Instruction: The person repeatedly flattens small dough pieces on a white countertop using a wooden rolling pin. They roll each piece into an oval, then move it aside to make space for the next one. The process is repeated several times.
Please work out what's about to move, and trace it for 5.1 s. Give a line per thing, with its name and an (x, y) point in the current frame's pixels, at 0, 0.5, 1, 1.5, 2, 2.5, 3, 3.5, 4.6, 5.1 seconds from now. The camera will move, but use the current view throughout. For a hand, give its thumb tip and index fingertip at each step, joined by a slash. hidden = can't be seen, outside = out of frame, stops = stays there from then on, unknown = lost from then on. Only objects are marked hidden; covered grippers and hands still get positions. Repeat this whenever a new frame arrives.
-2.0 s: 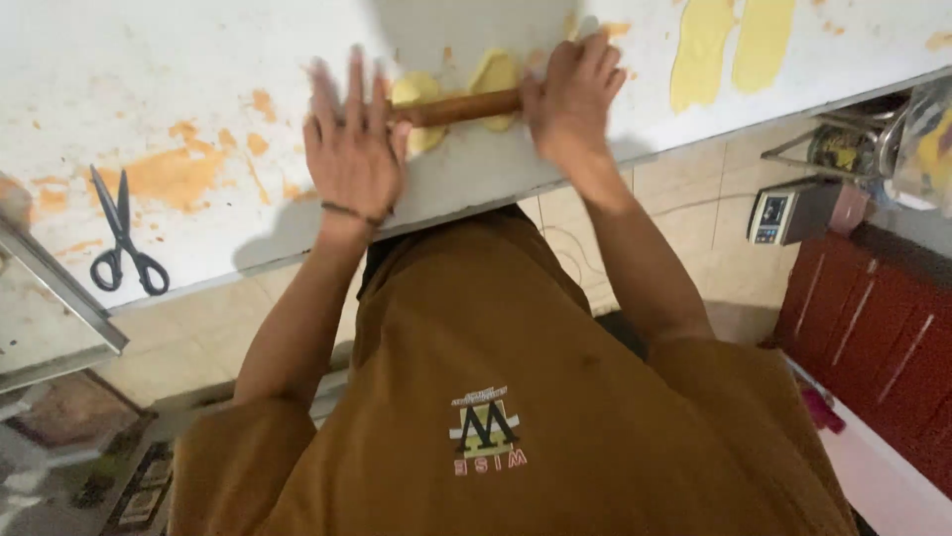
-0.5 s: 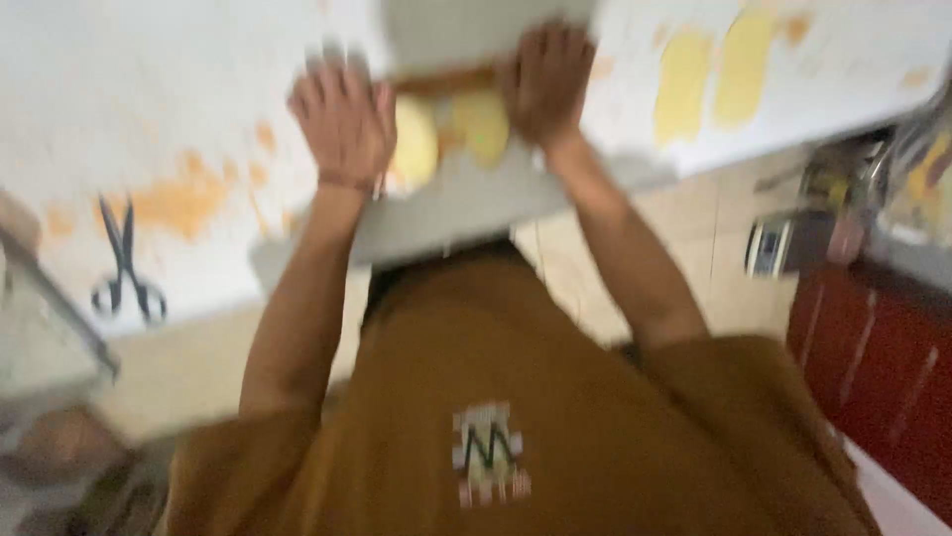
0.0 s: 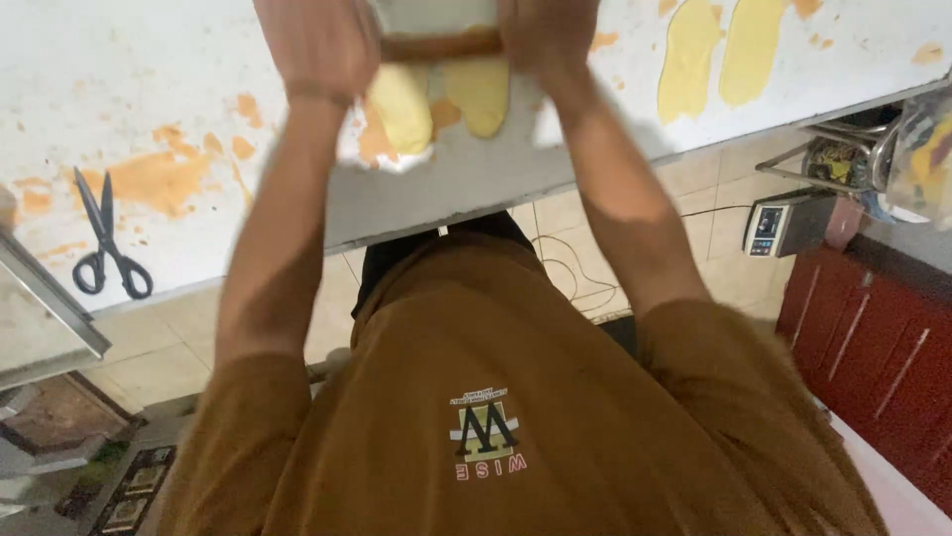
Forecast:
wooden rolling pin: (439, 46) (432, 52) (442, 110) (433, 85) outside outside stops
yellow dough piece: (478, 86) (478, 86) (478, 86) (478, 86) (478, 86) (482, 132) (722, 109) (738, 4) (636, 56) (619, 62)
left hand: (374, 60)/(336, 17) (359, 39)/(337, 46) (384, 97)/(347, 41) (359, 111)/(355, 67) outside (459, 70)/(462, 69) (592, 90)/(596, 96) (666, 69)/(662, 75) (632, 143)/(636, 119) (621, 37)/(616, 46)
right hand: (504, 27)/(530, 28) (516, 10)/(529, 18) (509, 81)/(529, 29) (501, 102)/(520, 56) unknown

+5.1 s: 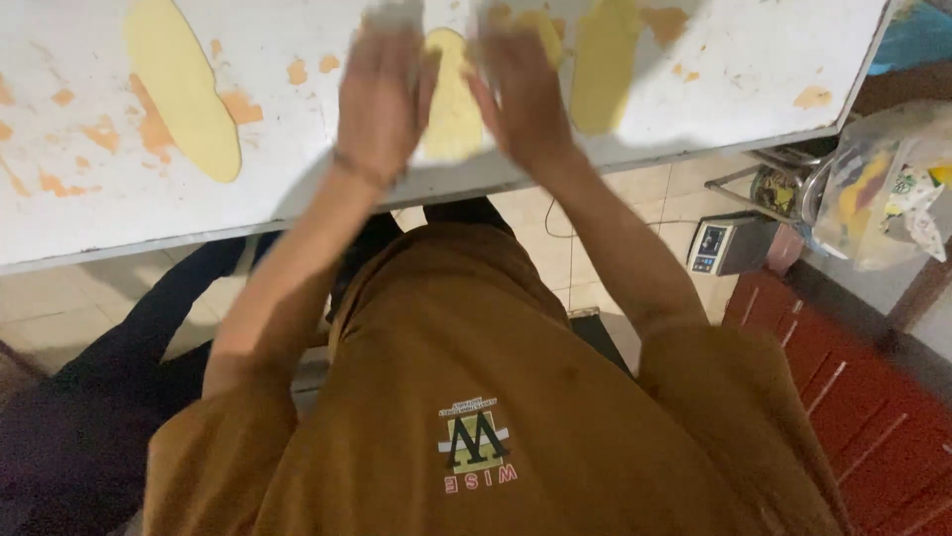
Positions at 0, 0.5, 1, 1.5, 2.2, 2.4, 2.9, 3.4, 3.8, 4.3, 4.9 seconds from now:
yellow dough piece: (181, 88) (181, 88) (181, 88) (186, 109) (195, 218) (254, 140) (338, 77) (346, 89) (319, 47) (355, 100) (360, 96)
left hand: (425, 70)/(422, 78) (431, 87)/(433, 38) (231, 60)/(204, 10) (112, 52)/(94, 6) (149, 222)/(161, 208) (214, 158)/(218, 170) (329, 146)/(337, 148) (326, 153)/(337, 152) (259, 80)/(276, 96) (325, 164)/(344, 170) (368, 197)/(370, 169)
right hand: (475, 82)/(482, 61) (477, 75)/(457, 47) (354, 84)/(350, 46) (183, 52)/(169, 40) (188, 223)/(172, 198) (264, 154)/(256, 156) (371, 136)/(364, 139) (381, 150)/(378, 154) (364, 66)/(357, 62) (398, 151)/(387, 161) (380, 208)/(371, 173)

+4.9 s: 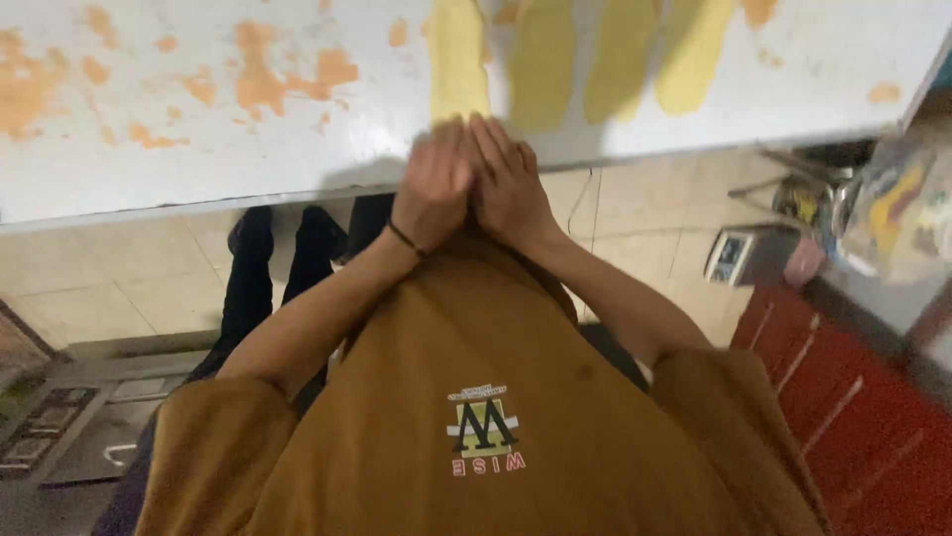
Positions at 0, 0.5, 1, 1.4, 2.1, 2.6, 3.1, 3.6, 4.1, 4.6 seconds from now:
yellow dough piece: hidden hidden hidden hidden hidden hidden hidden hidden outside (26, 283)
left hand: (464, 161)/(467, 133) (474, 190)/(476, 161) outside outside outside outside outside outside outside outside
right hand: (467, 175)/(463, 138) (463, 199)/(455, 159) (305, 183)/(296, 142) (45, 296)/(29, 264) outside outside outside outside outside (25, 289)/outside

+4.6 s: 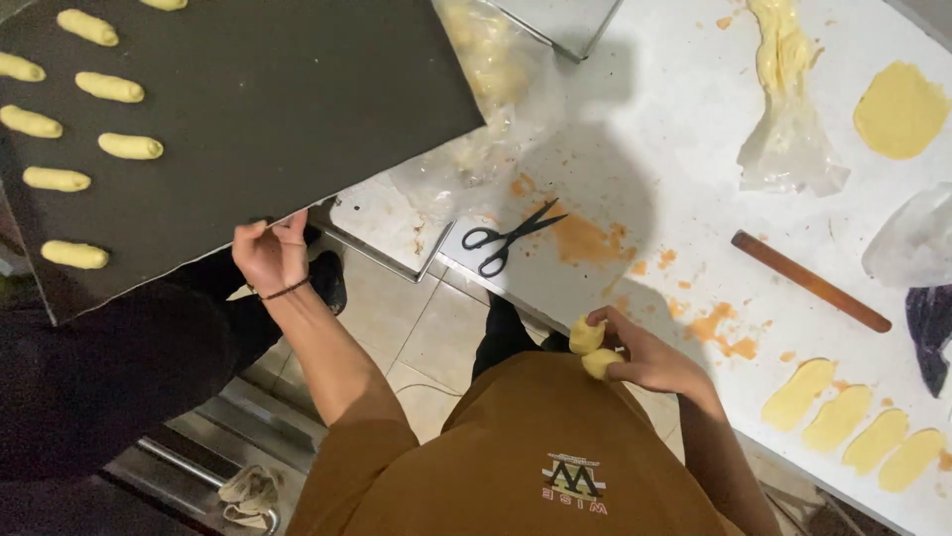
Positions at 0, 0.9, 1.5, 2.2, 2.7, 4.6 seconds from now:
yellow dough piece: (586, 335) (595, 328) (577, 318) hidden hidden (636, 303)
yellow dough piece: (601, 363) (621, 368) (685, 376) hidden hidden (684, 337)
black baking tray with dough rolls: (223, 104) (282, 149) hidden hidden hidden hidden
left hand: (260, 221)/(249, 218) (349, 224)/(351, 238) (671, 330)/(668, 331) (692, 294)/(689, 273) (685, 315)/(691, 309) (788, 303)/(785, 295)
right hand: (611, 370)/(588, 328) (647, 378)/(623, 321) (739, 404)/(757, 359) (769, 348)/(772, 345) (728, 365)/(739, 355) (809, 363)/(857, 363)

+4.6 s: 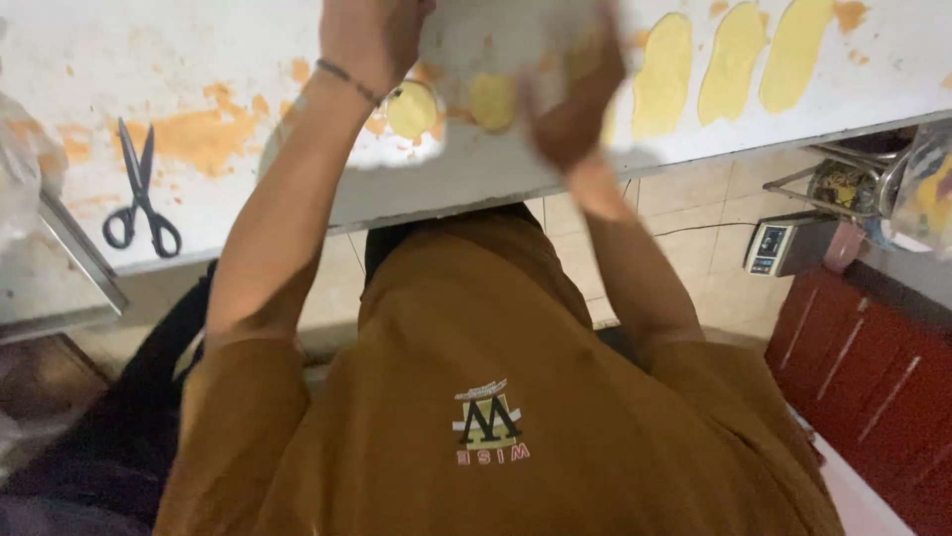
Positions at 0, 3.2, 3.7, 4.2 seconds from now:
wooden rolling pin: hidden (439, 13) outside hidden
left hand: (426, 16)/(419, 7) (384, 13)/(353, 0) outside unknown
right hand: (524, 69)/(563, 24) (519, 14)/(540, 29) outside unknown

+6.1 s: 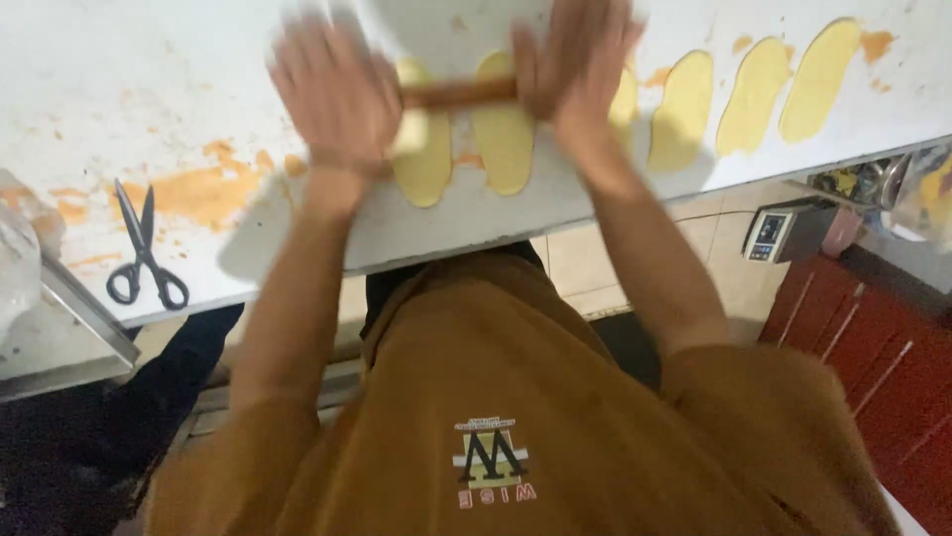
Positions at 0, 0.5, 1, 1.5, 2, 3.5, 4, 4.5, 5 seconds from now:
wooden rolling pin: (458, 92) (458, 74) (466, 125) (480, 215) (461, 25) hidden hidden hidden hidden
yellow dough piece: (503, 124) (503, 124) (503, 124) (503, 124) (503, 124) (569, 104) (560, 120) (549, 112) (540, 112)
left hand: (373, 48)/(349, 49) (391, 84)/(364, 59) (398, 105)/(360, 32) (408, 227)/(413, 205) (378, 51)/(356, 14) (545, 152)/(545, 156) (547, 179)/(545, 178) (555, 207)/(568, 177) (498, 198)/(506, 181)
right hand: (544, 30)/(563, 49) (531, 64)/(557, 64) (517, 84)/(547, 19) (530, 196)/(535, 180) unknown

